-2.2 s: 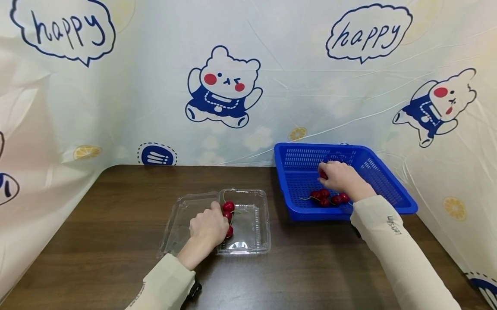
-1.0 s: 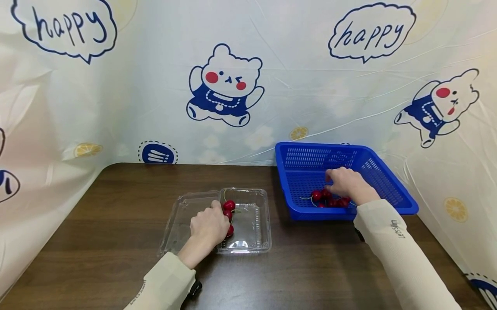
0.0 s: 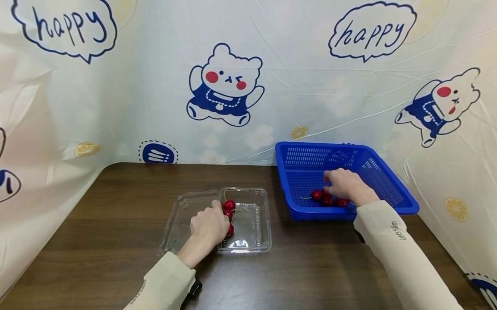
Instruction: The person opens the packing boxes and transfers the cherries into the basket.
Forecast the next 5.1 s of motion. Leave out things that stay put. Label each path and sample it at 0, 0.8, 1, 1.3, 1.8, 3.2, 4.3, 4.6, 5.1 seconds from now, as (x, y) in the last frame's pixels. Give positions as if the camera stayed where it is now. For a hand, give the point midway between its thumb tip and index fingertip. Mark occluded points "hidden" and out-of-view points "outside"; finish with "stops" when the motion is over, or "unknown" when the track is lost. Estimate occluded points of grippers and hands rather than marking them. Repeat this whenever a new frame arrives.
right hand: (318, 186) (297, 174) (294, 172) (288, 170) (272, 172) (233, 212) (218, 223) (218, 221) (225, 219)

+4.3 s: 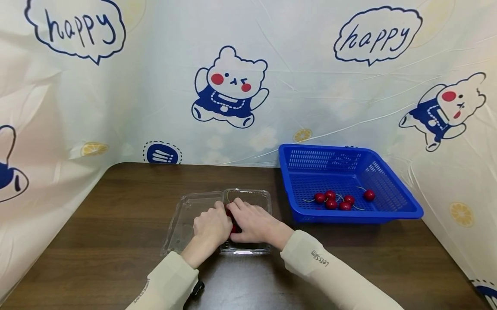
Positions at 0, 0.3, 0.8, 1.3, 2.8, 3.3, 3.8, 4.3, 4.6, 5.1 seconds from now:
red cherry: (234, 229) (235, 228) hidden hidden hidden hidden (247, 215) (247, 201) (254, 190) (263, 179)
right hand: (221, 223) (222, 221) (228, 220) (236, 221) (236, 222) (237, 221) (239, 215) (238, 203) (243, 192) (251, 182)

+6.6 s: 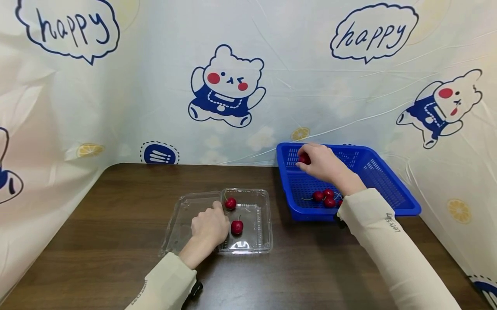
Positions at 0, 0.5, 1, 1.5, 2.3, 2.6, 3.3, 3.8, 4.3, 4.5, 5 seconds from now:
red cherry: (304, 158) (314, 157) (324, 160) (332, 162) (339, 178) (340, 181) (341, 185) (339, 192) stops
right hand: (291, 161) (303, 161) (312, 163) (320, 167) (328, 183) (329, 187) (329, 190) (329, 188) (323, 180) (317, 178) (312, 173)

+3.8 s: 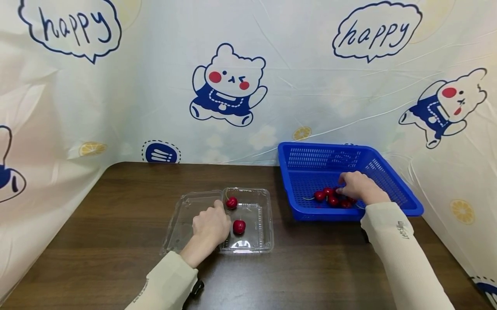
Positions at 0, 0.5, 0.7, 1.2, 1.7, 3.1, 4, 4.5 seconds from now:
right hand: (331, 188) (325, 180) (319, 178) (313, 173) (300, 168) (245, 195) (230, 220) (229, 225)

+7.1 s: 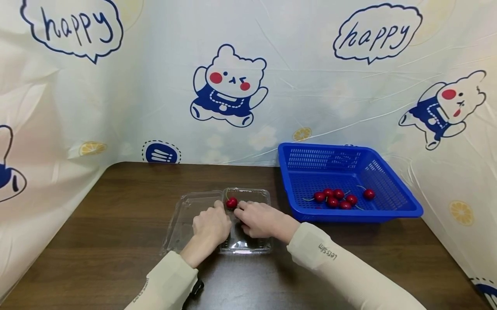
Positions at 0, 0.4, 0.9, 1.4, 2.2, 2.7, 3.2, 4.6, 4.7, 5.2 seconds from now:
red cherry: hidden (245, 212) (252, 196) (267, 179) (294, 165) (305, 162) (323, 161) (348, 172) (348, 174) (348, 181)
right hand: (234, 222) (236, 213) (241, 198) (256, 182) (281, 168) (293, 165) (311, 164) (337, 177) (338, 178) (337, 185)

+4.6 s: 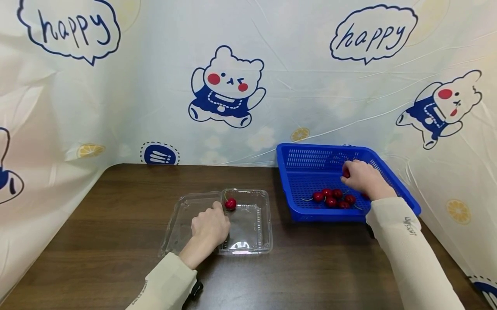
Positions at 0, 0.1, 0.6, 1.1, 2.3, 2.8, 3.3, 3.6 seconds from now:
red cherry: (346, 172) (346, 174) (346, 181) (344, 185) (335, 191) stops
right hand: (335, 176) (336, 178) (335, 185) (333, 190) (330, 183) (317, 179) (306, 174) (294, 173)

